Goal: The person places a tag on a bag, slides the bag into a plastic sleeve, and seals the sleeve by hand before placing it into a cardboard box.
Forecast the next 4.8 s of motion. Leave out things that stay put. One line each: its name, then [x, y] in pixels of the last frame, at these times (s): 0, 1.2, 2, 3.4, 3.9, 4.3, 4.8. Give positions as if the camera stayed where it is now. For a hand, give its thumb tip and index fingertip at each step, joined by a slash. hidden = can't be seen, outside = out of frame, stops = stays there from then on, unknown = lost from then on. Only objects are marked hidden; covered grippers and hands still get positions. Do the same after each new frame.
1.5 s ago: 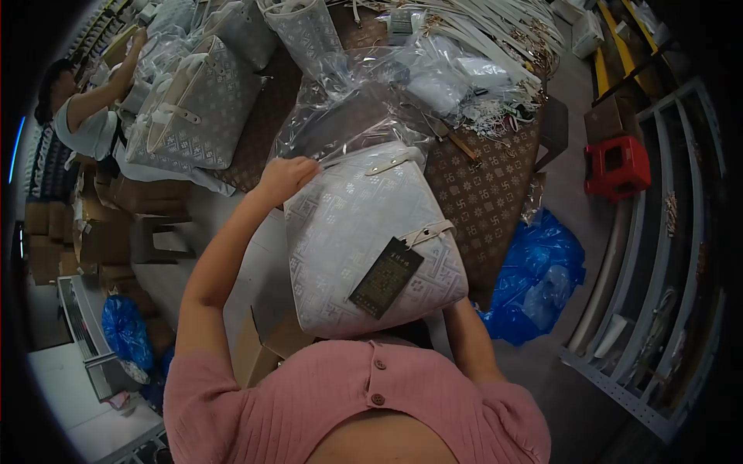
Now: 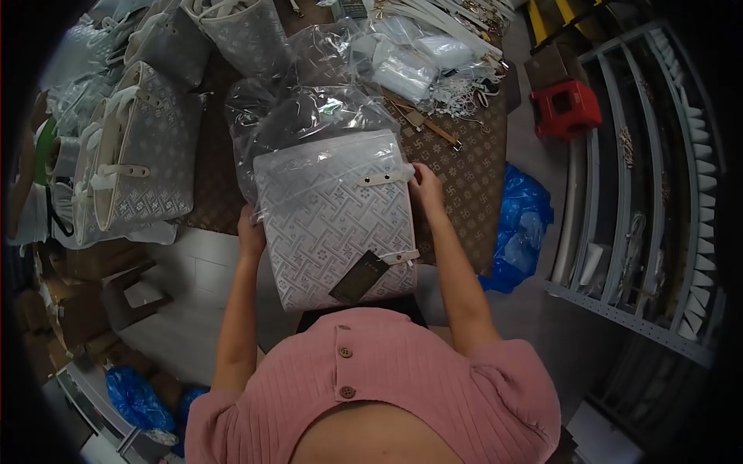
white patterned tote bag: [337, 220] [339, 189] [330, 179] [387, 179] [383, 163] [449, 173] [510, 187]
clear plastic sleeve: [316, 133] [316, 125] [311, 141] [392, 169] [383, 144] [453, 163] [507, 180]
left hand: [258, 209]/[257, 200] [252, 216]/[249, 209] [275, 263]/[273, 258] [158, 199]/[164, 212] [150, 189]/[155, 201] [509, 108]/[539, 60] [545, 149]/[545, 138]
right hand: [401, 179]/[406, 165] [398, 138]/[395, 137] [433, 189]/[424, 175] [548, 109]/[542, 95] [521, 102]/[526, 88] [532, 137]/[545, 131] [542, 143]/[553, 139]

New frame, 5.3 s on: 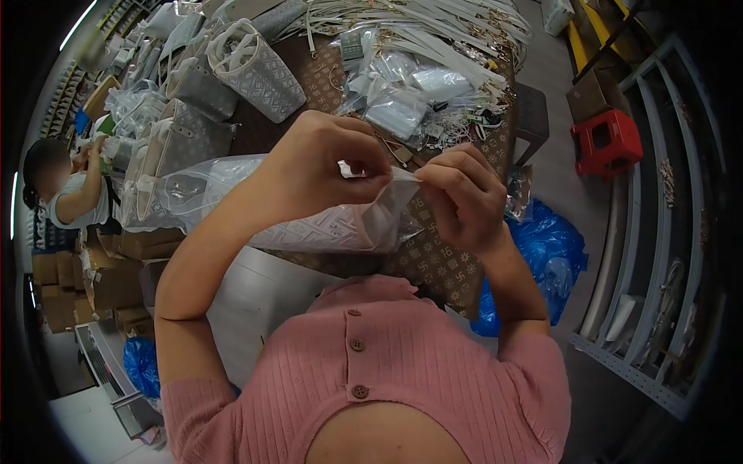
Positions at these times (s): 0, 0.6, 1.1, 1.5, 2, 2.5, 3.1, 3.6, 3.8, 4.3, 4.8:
white patterned tote bag: [311, 223] [247, 247] [226, 260] [211, 308] [203, 273] [216, 261] [191, 274] [233, 250] [230, 240] [201, 257] [257, 292]
clear plastic sleeve: [308, 218] [246, 244] [228, 256] [209, 302] [202, 270] [215, 258] [189, 273] [231, 249] [228, 240] [200, 257] [254, 289]
left hand: [378, 182]/[378, 174] [357, 201]/[364, 193] [244, 212]/[246, 202] [286, 285]/[284, 272] [264, 266]/[262, 249] [273, 253]/[275, 244] [229, 265]/[226, 250] [233, 274]/[229, 259] [231, 270]/[228, 254] [231, 240]/[224, 233] [229, 264]/[228, 261]
right hand: [425, 177]/[424, 175] [432, 195]/[429, 192] [442, 218]/[446, 211] [356, 274]/[361, 266] [388, 268]/[393, 256] [404, 263]/[401, 248] [417, 283]/[412, 261] [343, 217]/[332, 215] [341, 217]/[327, 217] [406, 234]/[408, 208] [455, 208]/[478, 195]

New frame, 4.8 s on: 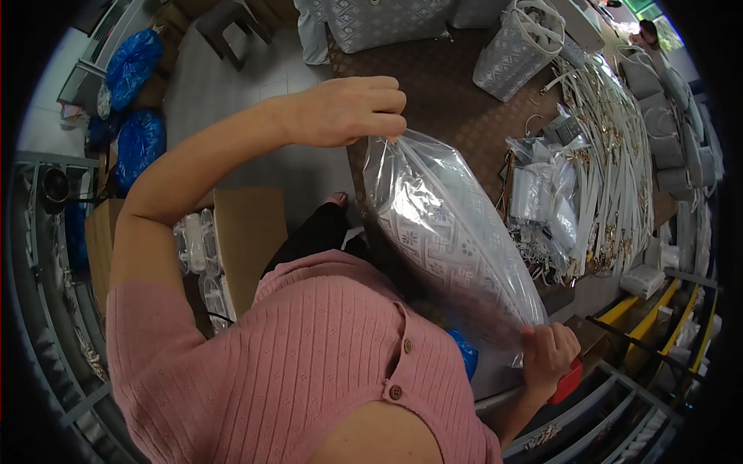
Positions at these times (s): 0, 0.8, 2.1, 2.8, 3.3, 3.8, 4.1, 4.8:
white patterned tote bag: [450, 244] [110, 267] [141, 297] [157, 315] [199, 296] [187, 286] [187, 286] hidden
clear plastic sleeve: [450, 238] [109, 265] [136, 291] [157, 315] [199, 296] [187, 286] [187, 286] hidden
white patterned tote bag: [478, 12] [478, 12] [478, 12] [478, 12] [478, 12] [478, 12] [397, 11] [466, 178]
white patterned tote bag: [389, 20] [389, 20] [389, 20] [389, 20] [389, 20] [389, 20] [389, 20] outside
left hand: [375, 129]/[387, 131] [217, 278]/[189, 201] [141, 337]/[136, 337] [174, 318]/[153, 313] [217, 303]/[201, 292] [233, 294]/[222, 287] [199, 194]/[196, 183] outside
right hand: [525, 325]/[540, 337] [165, 284]/[179, 268] [123, 268]/[123, 264] [191, 294]/[191, 291] [242, 295]/[235, 294] [203, 194]/[199, 188] outside [408, 198]/[413, 195]

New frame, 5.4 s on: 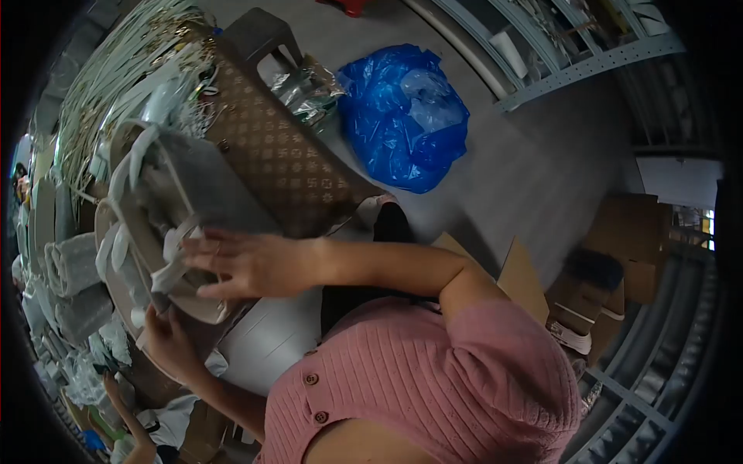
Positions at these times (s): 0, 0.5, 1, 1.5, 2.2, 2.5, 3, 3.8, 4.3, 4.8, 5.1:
white patterned tote bag: [192, 211] [185, 226] [185, 226] [185, 226] [185, 226] [185, 226] [185, 226] [185, 226] [178, 221] [324, 117] [402, 93]
white patterned tote bag: [139, 290] [148, 294] [156, 297] [164, 301] stops
clear plastic sleeve: hidden hidden [428, 102] [398, 60] [303, 88] [342, 83] outside [441, 147] [348, 379] [328, 336] [266, 186]
left hand: [168, 311]/[151, 306] [348, 159]/[330, 132] [340, 170]/[315, 162] [418, 92]/[391, 85] [237, 172]/[228, 154] [271, 94]/[296, 82] outside [390, 152]/[338, 143] [353, 461]/[334, 455] [289, 431]/[271, 411] [232, 183]/[226, 190]
right hand: [232, 293]/[211, 293] [421, 110]/[428, 111] [422, 117]/[425, 116] [430, 108]/[412, 99] [400, 27]/[404, 20] [410, 41]/[402, 38] outside [493, 96]/[470, 101] [148, 197]/[158, 150] [382, 68]/[364, 63] [465, 56]/[444, 46]

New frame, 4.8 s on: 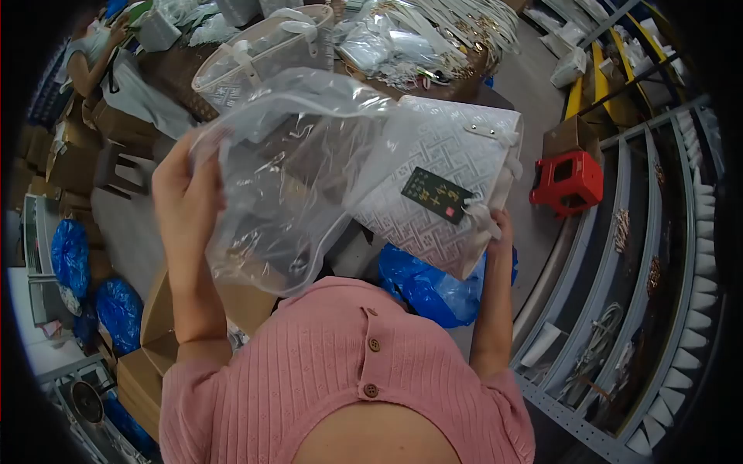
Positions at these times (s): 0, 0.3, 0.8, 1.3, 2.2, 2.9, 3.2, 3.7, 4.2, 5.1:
white patterned tote bag: [435, 183] [473, 240] [406, 236] [377, 237] [376, 219] [373, 205] [367, 215] [350, 217] [342, 196] [332, 198]
clear plastic sleeve: [296, 174] [377, 139] [423, 113] [422, 121] [392, 102] [405, 87] [373, 102] [370, 117] [383, 109] [355, 125]
left hand: [216, 142]/[229, 133] [376, 112]/[369, 110] [427, 121]/[418, 106] [411, 153]/[412, 139] [328, 139]/[338, 122] [321, 154]/[328, 148] [289, 148]/[295, 143] [288, 178]/[287, 167] [290, 156]/[292, 149] [280, 208]/[285, 203]
right hand: [489, 212]/[489, 198] [523, 275]/[524, 256] [482, 249]/[472, 228] [448, 238]/[434, 218] [427, 229]/[414, 219] [445, 199]/[432, 179] [432, 212]/[419, 198] [400, 225]/[393, 222] [423, 159]/[429, 158] [412, 204]/[410, 196]

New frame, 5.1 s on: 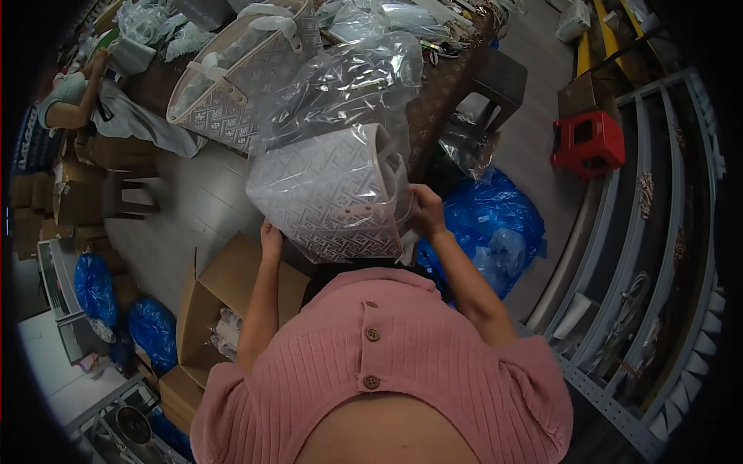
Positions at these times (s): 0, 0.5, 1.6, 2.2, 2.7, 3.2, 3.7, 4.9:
white patterned tote bag: [331, 195] [348, 179] [342, 184] [353, 164] [352, 146] [360, 132] [365, 119] [353, 93]
clear plastic sleeve: [337, 116] [351, 104] [353, 113] [343, 101] [365, 79] [382, 83] [375, 100] [363, 78]
left hand: [277, 216]/[281, 209] [258, 178]/[267, 182] [249, 175]/[254, 158] [265, 129]/[273, 124] [276, 117]/[277, 114] [251, 122]/[254, 127] [227, 171]/[230, 166] [157, 119]/[176, 110]
right hand: [411, 196]/[408, 188] [427, 164]/[427, 171] [460, 154]/[458, 147] [389, 118]/[366, 113] [419, 81]/[421, 81] [462, 121]/[470, 105] [486, 119]/[487, 108] [513, 96]/[511, 68]

